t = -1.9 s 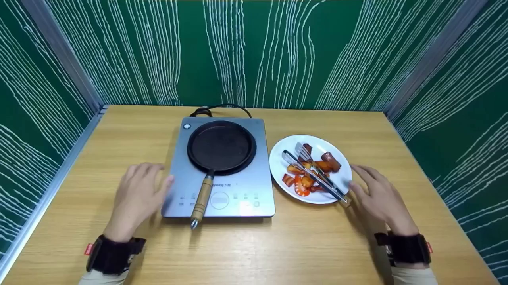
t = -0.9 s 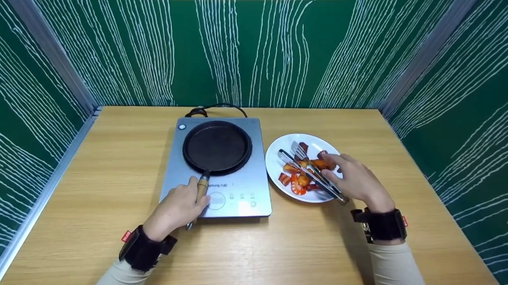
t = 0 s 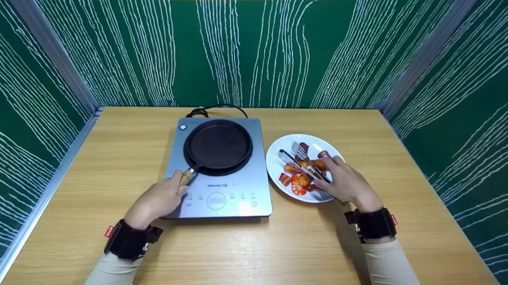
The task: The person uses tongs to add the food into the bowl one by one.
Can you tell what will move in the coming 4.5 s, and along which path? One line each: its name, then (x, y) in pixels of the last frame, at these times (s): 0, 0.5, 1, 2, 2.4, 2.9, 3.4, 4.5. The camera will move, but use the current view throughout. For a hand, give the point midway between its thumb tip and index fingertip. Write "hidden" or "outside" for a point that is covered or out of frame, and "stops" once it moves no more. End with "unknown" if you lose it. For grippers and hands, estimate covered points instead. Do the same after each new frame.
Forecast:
metal tongs: (312, 171) (312, 170) (313, 170) (328, 168) (323, 166) (320, 167) (318, 166) (265, 139)
golden chicken wing: (292, 169) (292, 169) (292, 169) (292, 169) (295, 165) (294, 163) (293, 159) (238, 131)
left hand: (197, 183) (191, 179) stops
right hand: (326, 169) (327, 173) (329, 172) (345, 171) (342, 171) (340, 171) (339, 170) (289, 147)

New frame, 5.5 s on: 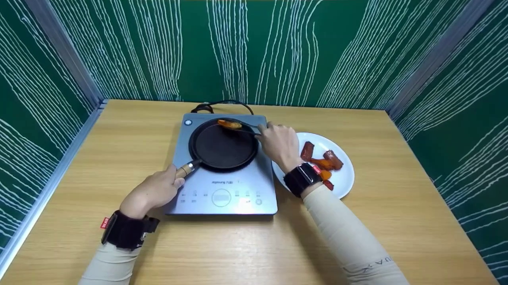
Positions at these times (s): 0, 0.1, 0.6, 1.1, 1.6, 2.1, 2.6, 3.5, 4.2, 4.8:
metal tongs: (252, 129) (252, 129) (255, 131) (308, 135) (328, 150) (328, 157) (320, 159) (318, 161) (315, 160) (316, 156)
dark brown pork rib: (307, 150) (307, 150) (307, 150) (307, 150) (307, 150) (307, 150) (300, 151) (295, 152) (292, 152) (290, 148)
right hand: (270, 131) (270, 131) (275, 133) (325, 147) (348, 158) (347, 165) (336, 167) (335, 166) (334, 165) (334, 159)

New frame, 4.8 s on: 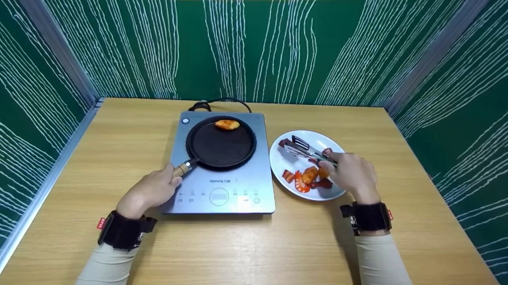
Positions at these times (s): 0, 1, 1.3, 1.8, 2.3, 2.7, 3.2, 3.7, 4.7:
metal tongs: (314, 154) (263, 137) (261, 136) (258, 136) (259, 138) (269, 134) (317, 140) (352, 154) (353, 161)
dark brown pork rib: (289, 146) (241, 134) stops
right hand: (333, 157) (285, 145) (281, 144) (277, 145) (280, 147) (293, 145) (335, 148) (369, 162) (371, 171)

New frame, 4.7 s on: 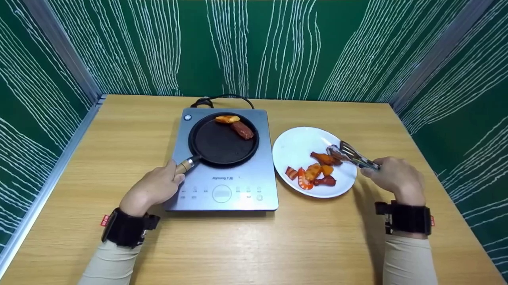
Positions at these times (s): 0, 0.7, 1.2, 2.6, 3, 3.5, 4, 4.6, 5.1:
metal tongs: (357, 158) (345, 153) (345, 153) (331, 143) (307, 142) (268, 134) (240, 132) (232, 127) (235, 126)
reddish-brown sausage-like meat piece: (336, 154) (327, 147) (326, 147) (307, 133) (281, 132) (241, 128) (218, 129) (213, 125) (215, 125)
right hand: (376, 168) (364, 162) (364, 162) (352, 151) (328, 150) (294, 145) (264, 135) (254, 130) (259, 129)

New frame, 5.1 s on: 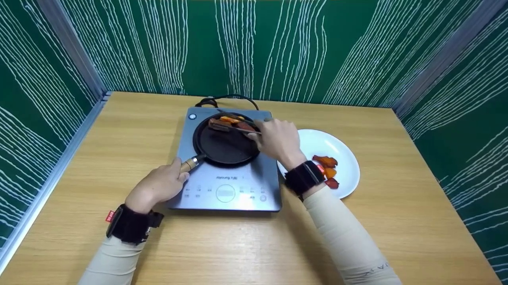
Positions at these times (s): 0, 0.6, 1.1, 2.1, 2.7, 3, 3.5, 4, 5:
metal tongs: (240, 126) (305, 132) (348, 153) (354, 164) (351, 162) (350, 162) (348, 159) (348, 156) (276, 141)
orange-brown chicken drumstick: (326, 162) (326, 162) (326, 162) (327, 162) (330, 157) (328, 157) (326, 156) (325, 151) (252, 133)
right hand: (264, 130) (324, 139) (366, 160) (374, 171) (371, 169) (370, 169) (368, 167) (367, 162) (298, 151)

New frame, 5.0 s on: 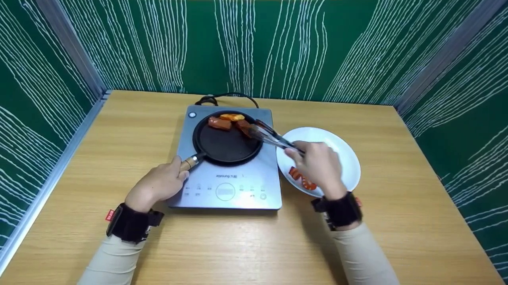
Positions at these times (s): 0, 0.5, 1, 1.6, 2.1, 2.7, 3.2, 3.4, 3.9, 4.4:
metal tongs: (276, 139) (262, 141) (262, 142) (271, 135) (305, 140) (340, 163) (352, 172) (349, 168) (343, 164) (341, 164)
orange-brown chicken drumstick: (252, 131) (243, 132) stops
orange glazed chicken wing: (317, 172) (317, 172) (317, 172) (317, 172) (317, 172) (317, 172) (317, 172) (314, 169) (313, 163) (312, 160)
right hand: (298, 150) (281, 153) (282, 153) (292, 149) (325, 148) (358, 170) (372, 175) (369, 174) (363, 169) (363, 170)

